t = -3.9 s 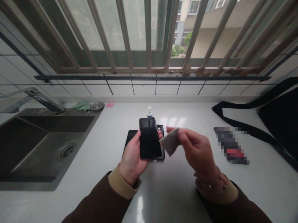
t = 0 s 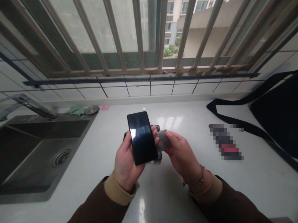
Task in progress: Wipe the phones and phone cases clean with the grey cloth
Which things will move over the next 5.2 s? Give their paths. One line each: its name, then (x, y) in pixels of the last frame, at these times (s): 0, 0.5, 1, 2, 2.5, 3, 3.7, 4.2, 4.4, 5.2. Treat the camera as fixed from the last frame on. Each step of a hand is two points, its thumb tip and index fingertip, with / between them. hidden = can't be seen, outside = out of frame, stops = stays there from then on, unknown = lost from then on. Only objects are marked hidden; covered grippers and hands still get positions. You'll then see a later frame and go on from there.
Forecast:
dark grey phone with barcode sticker: (142, 138) (139, 135) (136, 135) (138, 137) (137, 137) (133, 135) (141, 136) (153, 149) (155, 147) (151, 148)
grey cloth: (162, 141) (164, 136) (158, 135) (158, 132) (156, 131) (158, 137) (141, 145) (156, 128) (159, 128) (158, 137)
left hand: (131, 131)/(146, 126) (138, 133)/(137, 125) (140, 134)/(134, 131) (136, 133)/(141, 133) (137, 133)/(141, 133) (133, 129)/(140, 131) (137, 133)/(150, 134) (166, 152)/(164, 146) (170, 155)/(167, 152) (147, 134)/(151, 130)
right hand: (166, 130)/(159, 132) (167, 129)/(161, 129) (161, 140)/(157, 128) (165, 142)/(161, 126) (164, 143)/(159, 127) (165, 135)/(160, 126) (153, 158)/(138, 157) (161, 146)/(150, 138) (167, 143)/(155, 134) (160, 137)/(154, 130)

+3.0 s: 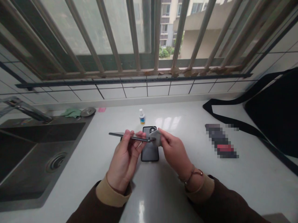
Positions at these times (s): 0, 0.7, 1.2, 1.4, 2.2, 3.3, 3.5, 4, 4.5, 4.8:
dark grey phone with barcode sticker: (130, 137) (139, 138) (150, 151) (152, 149) (148, 149) (154, 163) (147, 149) (142, 149) (141, 153) (138, 152)
grey cloth: (156, 138) (138, 147) (153, 129) (155, 129) (155, 138) (155, 131) (143, 146) (162, 134) (140, 154) (142, 173)
left hand: (130, 131)/(137, 132) (134, 135)/(147, 135) (163, 153)/(162, 147) (167, 156)/(165, 153) (144, 135)/(148, 131) (151, 141)/(158, 140) (140, 135)/(152, 136) (137, 133)/(149, 134) (132, 134)/(149, 136) (123, 133)/(142, 136)
right hand: (162, 136)/(157, 127) (150, 159)/(135, 159) (158, 147)/(146, 139) (164, 144)/(151, 136) (157, 138)/(151, 131) (160, 146)/(149, 133) (152, 158)/(136, 150) (172, 133)/(165, 126) (149, 163)/(136, 168) (150, 162)/(140, 167)

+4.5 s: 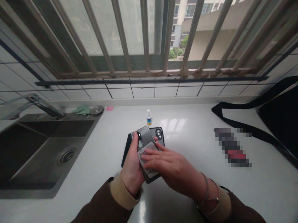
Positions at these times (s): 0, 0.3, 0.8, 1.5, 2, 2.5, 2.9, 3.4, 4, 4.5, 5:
dark grey phone with barcode sticker: (147, 153) (145, 152) (150, 162) (132, 148) (128, 148) (154, 169) (154, 169) (139, 151) (129, 147) (144, 154) (160, 158)
grey cloth: (148, 155) (150, 174) (152, 142) (157, 150) (155, 175) (161, 137) (160, 135) (151, 151) (180, 133) (184, 132) (184, 132)
left hand: (139, 134)/(156, 136) (130, 132)/(149, 136) (145, 136)/(159, 138) (108, 136)/(132, 131) (102, 146)/(124, 133) (150, 140)/(167, 155) (149, 138)/(164, 148) (124, 133)/(139, 130) (108, 131)/(126, 128) (130, 127)/(143, 131) (159, 143)/(160, 135)
right hand: (156, 164)/(144, 168) (158, 164)/(148, 167) (163, 152)/(151, 150) (159, 143)/(155, 142) (154, 164)/(147, 166) (168, 145)/(159, 137) (168, 144)/(159, 136) (159, 158)/(147, 148) (187, 128)/(180, 127) (162, 143)/(155, 137) (164, 136)/(152, 139)

